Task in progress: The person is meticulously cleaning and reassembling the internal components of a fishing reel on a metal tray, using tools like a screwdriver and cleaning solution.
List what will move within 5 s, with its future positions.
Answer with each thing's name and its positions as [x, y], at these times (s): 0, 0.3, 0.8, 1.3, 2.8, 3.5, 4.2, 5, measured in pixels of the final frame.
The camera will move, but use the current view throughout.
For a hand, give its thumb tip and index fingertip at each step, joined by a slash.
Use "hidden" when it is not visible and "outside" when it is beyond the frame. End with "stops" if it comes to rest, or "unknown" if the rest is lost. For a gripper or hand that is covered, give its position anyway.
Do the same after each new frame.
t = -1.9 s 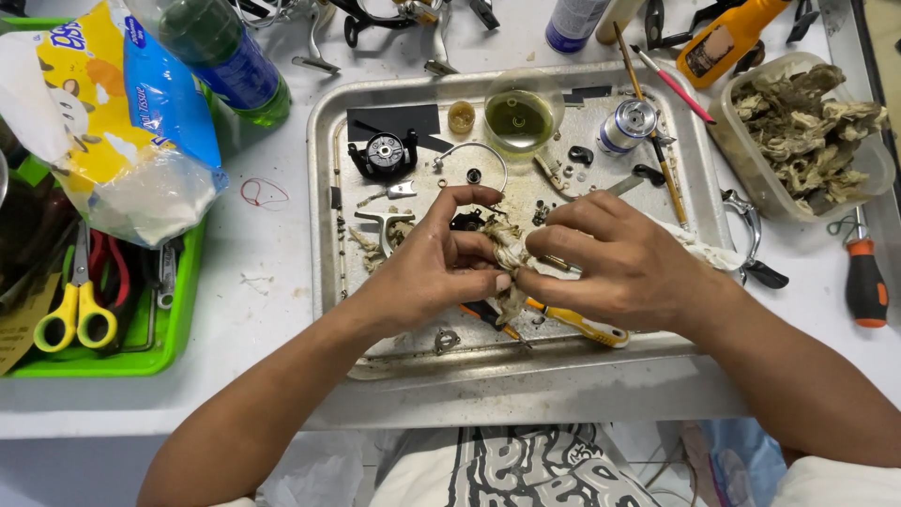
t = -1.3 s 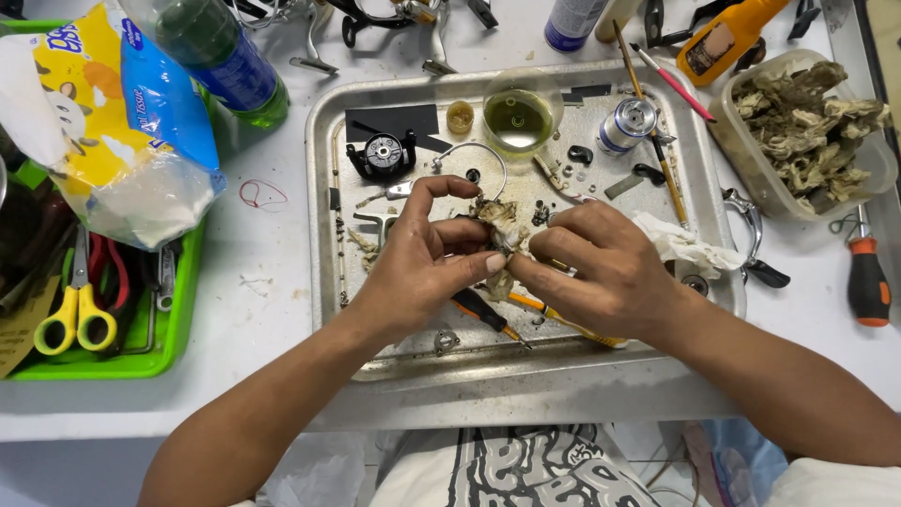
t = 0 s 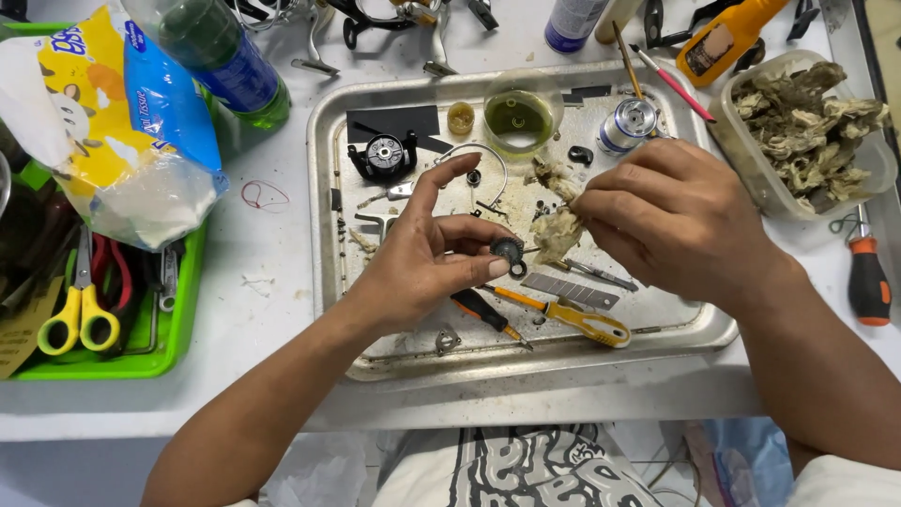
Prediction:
crumpled stained tissue: [556, 225] [561, 222] [577, 197] [596, 198] hidden hidden hidden hidden
round dark reel gear: [507, 251] [505, 242] [502, 241] [487, 222] [521, 262] [582, 159] [598, 174] [523, 195]
left hand: [503, 270]/[480, 161] [503, 266]/[479, 161] [504, 269]/[486, 170] [494, 246]/[473, 166] [521, 283]/[527, 235] [466, 218]/[450, 146] [451, 198]/[455, 174] [438, 190]/[442, 168]
right hand: [576, 212]/[578, 204] [585, 207]/[588, 199] [604, 199]/[615, 191] [617, 191]/[611, 169] [526, 274]/[519, 253] [584, 179]/[594, 147] [605, 194]/[612, 162] [523, 210]/[528, 179]

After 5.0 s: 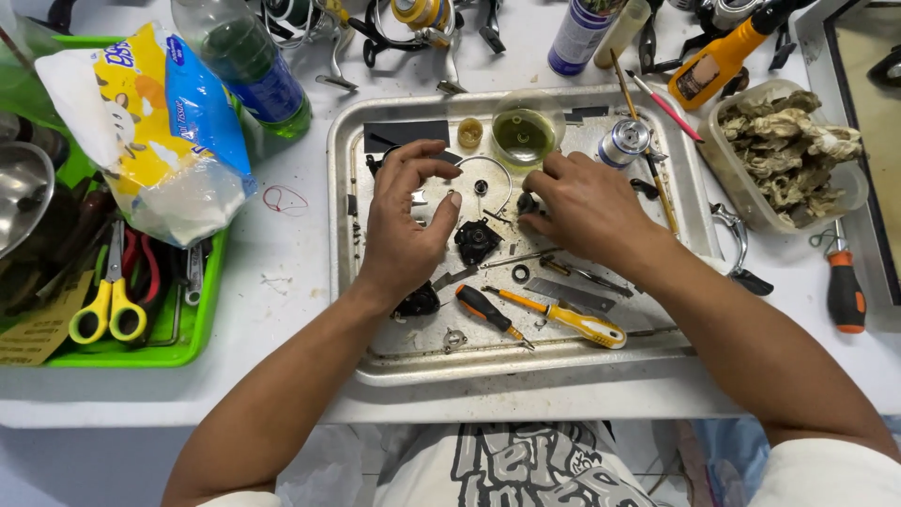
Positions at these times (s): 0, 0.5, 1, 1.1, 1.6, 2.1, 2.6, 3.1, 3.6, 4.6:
greasy tissue wad: [428, 243] [428, 243] [428, 243] [428, 243] [428, 243] [428, 243] [428, 239] [539, 206] [534, 218] [514, 241]
left hand: [453, 196]/[457, 176] [422, 159]/[419, 141] [407, 216]/[419, 192] [404, 214]/[416, 190] [416, 221]/[405, 215] [413, 222]/[404, 220] [410, 226]/[401, 222] [411, 231]/[403, 227] [479, 244]/[481, 205] [510, 266]/[506, 232]
right hand: [527, 218]/[532, 189] [539, 181]/[548, 166] [536, 185]/[544, 172] [534, 188]/[539, 175] [531, 195]/[530, 183] [517, 208]/[521, 193] [445, 246]/[451, 234] [571, 217]/[570, 207] [557, 241]/[553, 231] [527, 244]/[516, 237]

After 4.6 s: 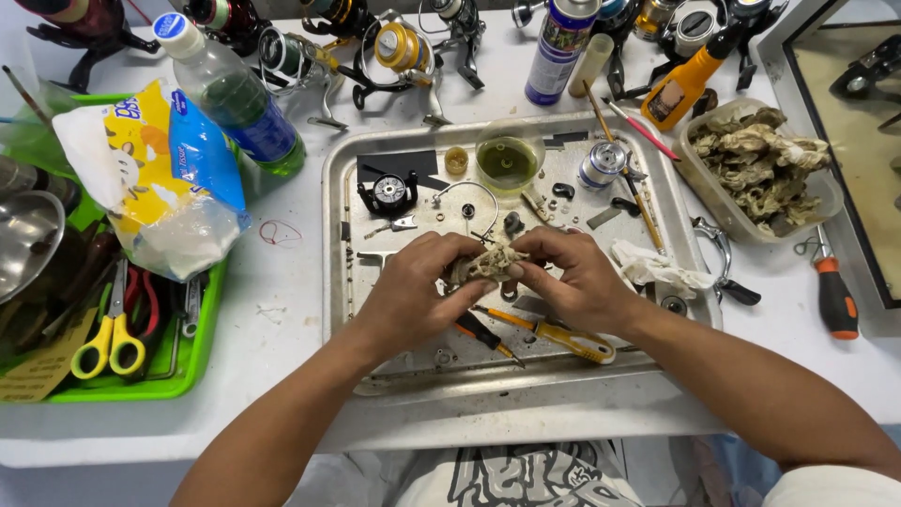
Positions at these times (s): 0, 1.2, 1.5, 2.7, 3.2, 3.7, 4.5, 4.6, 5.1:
greasy tissue wad: [493, 263] [489, 261] [443, 234] [448, 245] [454, 248] [471, 247] [471, 248] [471, 247] [478, 271]
left hand: [492, 288]/[486, 256] [481, 273]/[483, 258] [450, 239]/[448, 235] [460, 250]/[458, 236] [475, 260]/[467, 239] [468, 270]/[470, 231] [462, 261]/[464, 227] [460, 261]/[463, 226] [466, 281]/[486, 242]
right hand: [507, 267]/[497, 260] [525, 248]/[512, 235] [554, 201]/[551, 192] [531, 257]/[535, 242] [521, 263]/[524, 244] [522, 263]/[523, 245] [524, 261]/[527, 243] [523, 259]/[526, 239] [502, 270]/[495, 250]

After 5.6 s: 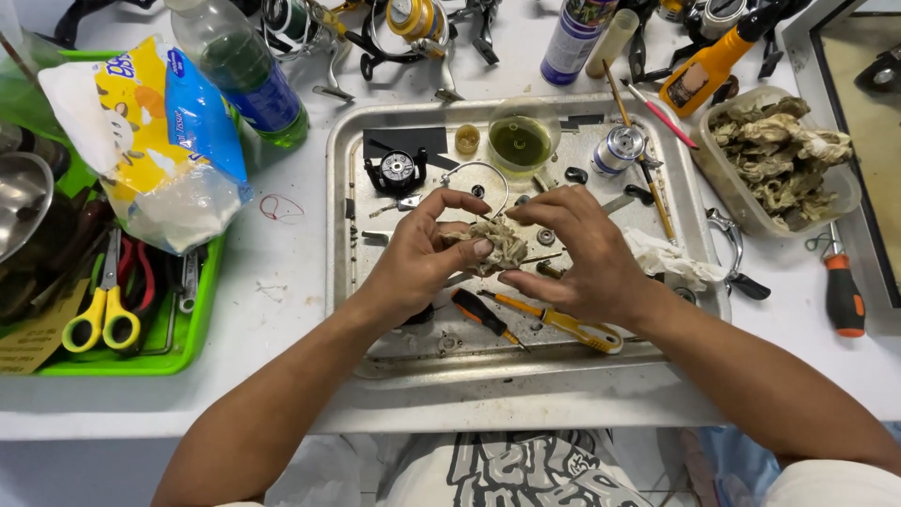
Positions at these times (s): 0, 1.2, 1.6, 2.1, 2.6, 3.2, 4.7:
greasy tissue wad: [491, 245] [502, 253] [502, 251] [509, 259] [511, 255] [505, 248] [509, 240]
left hand: [489, 248]/[487, 211] [495, 259]/[484, 227] [495, 252]/[482, 225] [504, 273]/[507, 257] [501, 270]/[503, 256] [496, 251]/[500, 233] [507, 267]/[504, 237]
right hand: [503, 269]/[509, 215] [520, 257]/[514, 248] [519, 254]/[511, 240] [516, 259]/[514, 249] [521, 259]/[516, 259] [516, 257]/[514, 241] [520, 244]/[524, 227]

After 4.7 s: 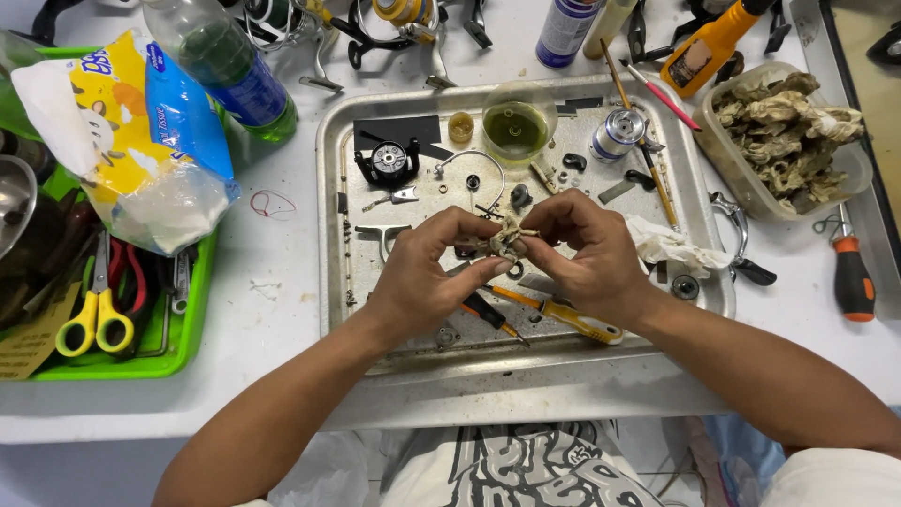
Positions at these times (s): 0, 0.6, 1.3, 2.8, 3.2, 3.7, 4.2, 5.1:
greasy tissue wad: [507, 237] [506, 237] [498, 241] [501, 253] [490, 252] [508, 236] [497, 245] [500, 246]
left hand: [505, 265]/[501, 233] [498, 247]/[500, 229] [492, 256]/[485, 242] [500, 267]/[483, 254] [495, 265]/[476, 253] [496, 252]/[497, 238] [494, 251]/[481, 244] [491, 262]/[490, 248]
right hand: [518, 240]/[522, 222] [518, 234]/[514, 231] [524, 250]/[518, 242] [519, 240]/[516, 233] [518, 259]/[516, 250] [523, 243]/[520, 240] [518, 255]/[514, 266] [517, 256]/[511, 256]

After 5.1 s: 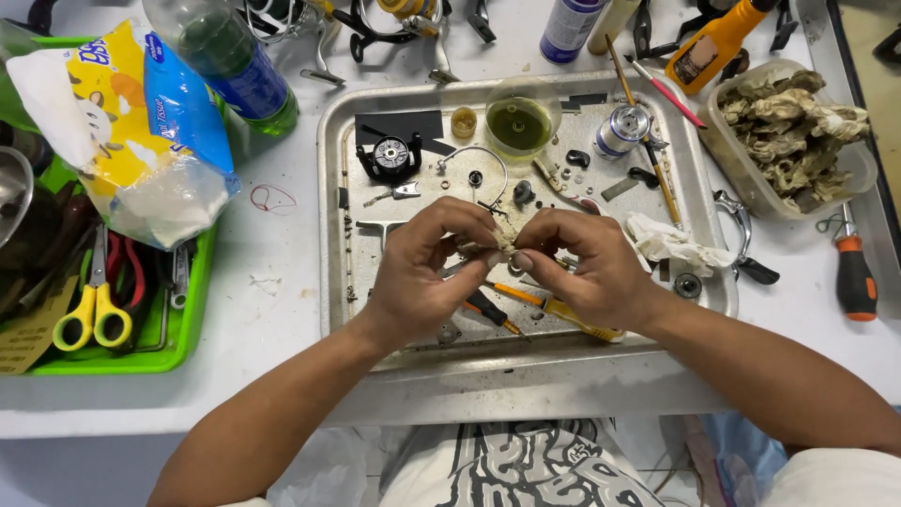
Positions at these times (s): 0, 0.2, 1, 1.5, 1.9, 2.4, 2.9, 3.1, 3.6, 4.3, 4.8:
greasy tissue wad: [503, 241] [493, 233] [498, 252] [494, 243] [475, 260] [473, 259] [495, 248] [497, 248] [505, 261] [517, 247] [516, 234]
small metal slider block: [511, 252] [513, 244] [510, 244] [508, 243] [502, 260] [497, 254] [507, 237] [509, 236] [511, 238] [507, 243] [495, 228]
left hand: [493, 257]/[493, 243] [482, 237]/[473, 216] [494, 252]/[488, 245] [489, 237]/[481, 229] [497, 263]/[490, 252] [481, 244]/[473, 237] [501, 248]/[504, 225] [502, 254]/[502, 222] [499, 254]/[504, 230] [498, 237]/[505, 228] [488, 229]/[493, 219]
right hand: [520, 251]/[514, 251] [522, 249]/[518, 243] [508, 257]/[509, 256] [516, 249]/[516, 249] [512, 266]/[511, 267] [511, 263]/[512, 261] [516, 243]/[517, 238] [514, 246]/[520, 242] [519, 240]/[524, 245] [505, 267]/[521, 225] [520, 248]/[532, 241]

